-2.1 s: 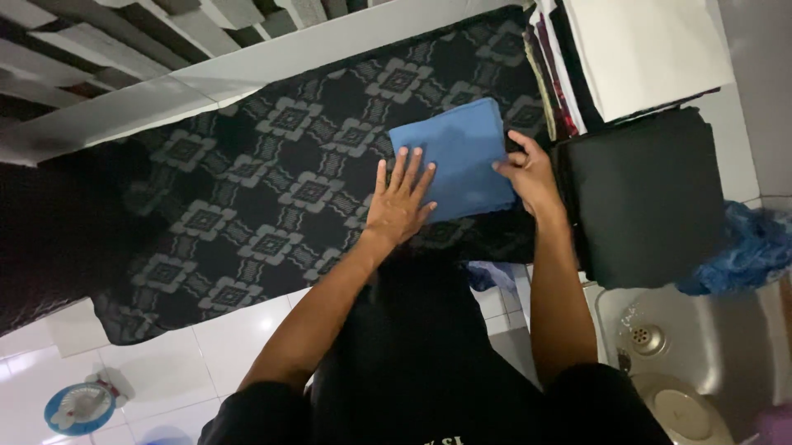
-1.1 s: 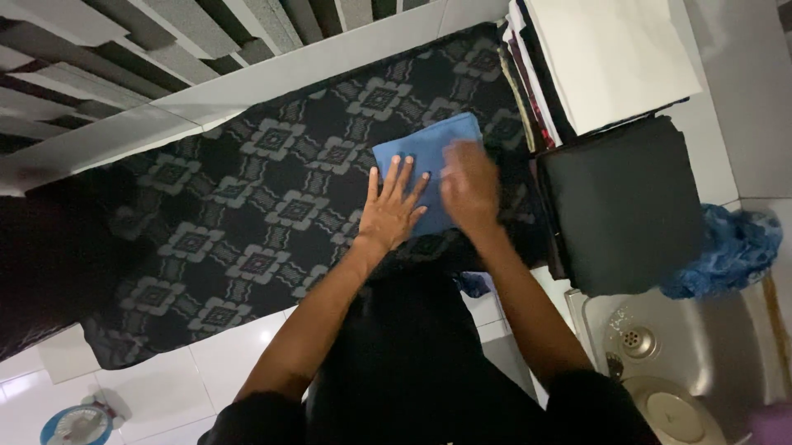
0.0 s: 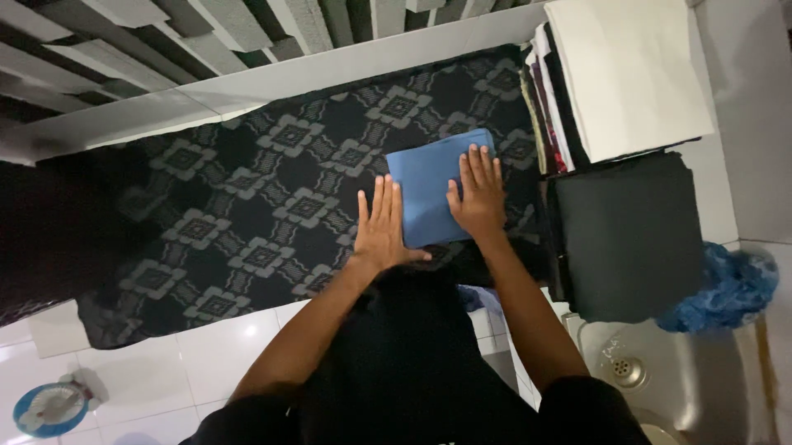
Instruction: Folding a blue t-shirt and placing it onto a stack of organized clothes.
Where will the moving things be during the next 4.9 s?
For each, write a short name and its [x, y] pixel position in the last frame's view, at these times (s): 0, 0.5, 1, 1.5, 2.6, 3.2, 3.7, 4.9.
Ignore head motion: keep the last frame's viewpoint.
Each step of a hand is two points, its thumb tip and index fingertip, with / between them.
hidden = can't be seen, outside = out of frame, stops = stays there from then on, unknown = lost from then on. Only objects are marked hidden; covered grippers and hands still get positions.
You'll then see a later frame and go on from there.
folded blue t-shirt: [444, 188] [450, 176] [436, 163] [350, 197] [334, 221] [352, 215] [335, 218] [330, 214]
left hand: [430, 261]/[397, 185] [424, 179]/[411, 185] [449, 212]/[428, 184] [352, 257]/[370, 239] [329, 234]/[300, 201] [298, 208]/[290, 205] [299, 218]/[287, 204] [325, 232]/[301, 201]
right hand: [450, 181]/[461, 154] [455, 179]/[466, 180] [453, 183]/[441, 174] [393, 184]/[379, 165] [305, 214]/[291, 194] [342, 156]/[347, 154] [324, 152]/[321, 148] [343, 178]/[333, 153]

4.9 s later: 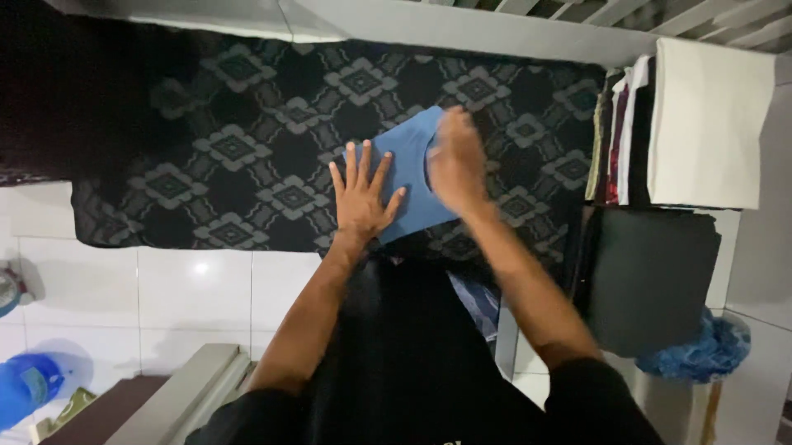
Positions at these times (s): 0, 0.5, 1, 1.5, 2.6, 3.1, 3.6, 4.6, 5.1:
folded blue t-shirt: [413, 176] [427, 176] [421, 178] [440, 187] [556, 155] [680, 110] [721, 87] [729, 77] [717, 75]
left hand: [403, 191]/[390, 154] [376, 197]/[359, 176] [384, 200]/[375, 205] [426, 211]/[414, 215] [513, 159]/[518, 149] [660, 99]/[646, 68] [732, 88]/[699, 77] [704, 105]/[691, 86] [670, 134]/[642, 111]
right hand: [436, 144]/[440, 115] [474, 138]/[484, 113] [476, 230]/[477, 231] [414, 249]/[402, 239] [619, 164]/[595, 156] [789, 84]/[745, 73] outside outside outside

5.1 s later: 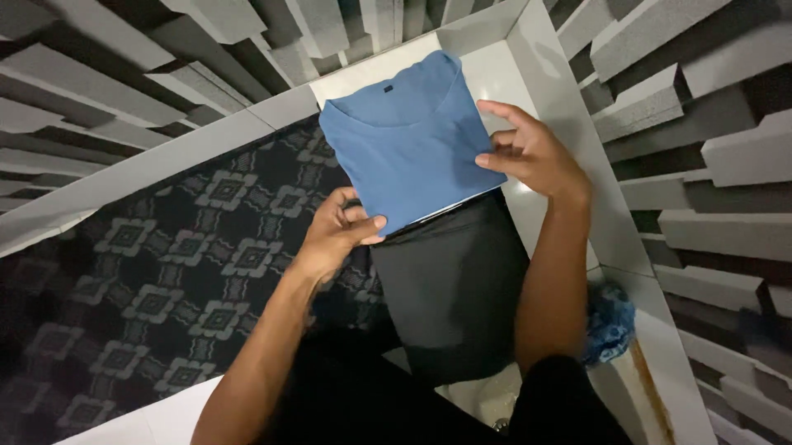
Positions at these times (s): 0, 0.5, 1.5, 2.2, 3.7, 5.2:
folded blue t-shirt: [415, 146] [399, 159] [403, 144] [408, 142] [389, 150] [416, 119]
left hand: [384, 220]/[370, 198] [366, 232]/[350, 207] [365, 229]/[351, 223] [406, 178]/[395, 148] [378, 189]/[358, 148] [392, 118]/[374, 84]
right hand: [484, 165]/[484, 103] [485, 196]/[479, 146] [490, 182]/[488, 151] [451, 142]/[434, 121] [427, 154]/[419, 114] [397, 113]/[429, 56]

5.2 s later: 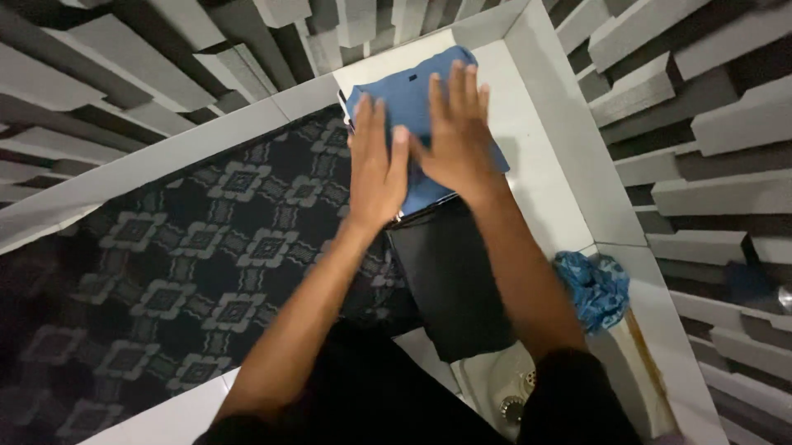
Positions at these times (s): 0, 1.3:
left hand: [400, 133]/[382, 101] [446, 184]/[433, 132]
right hand: [404, 129]/[435, 73] [416, 158]/[428, 115]

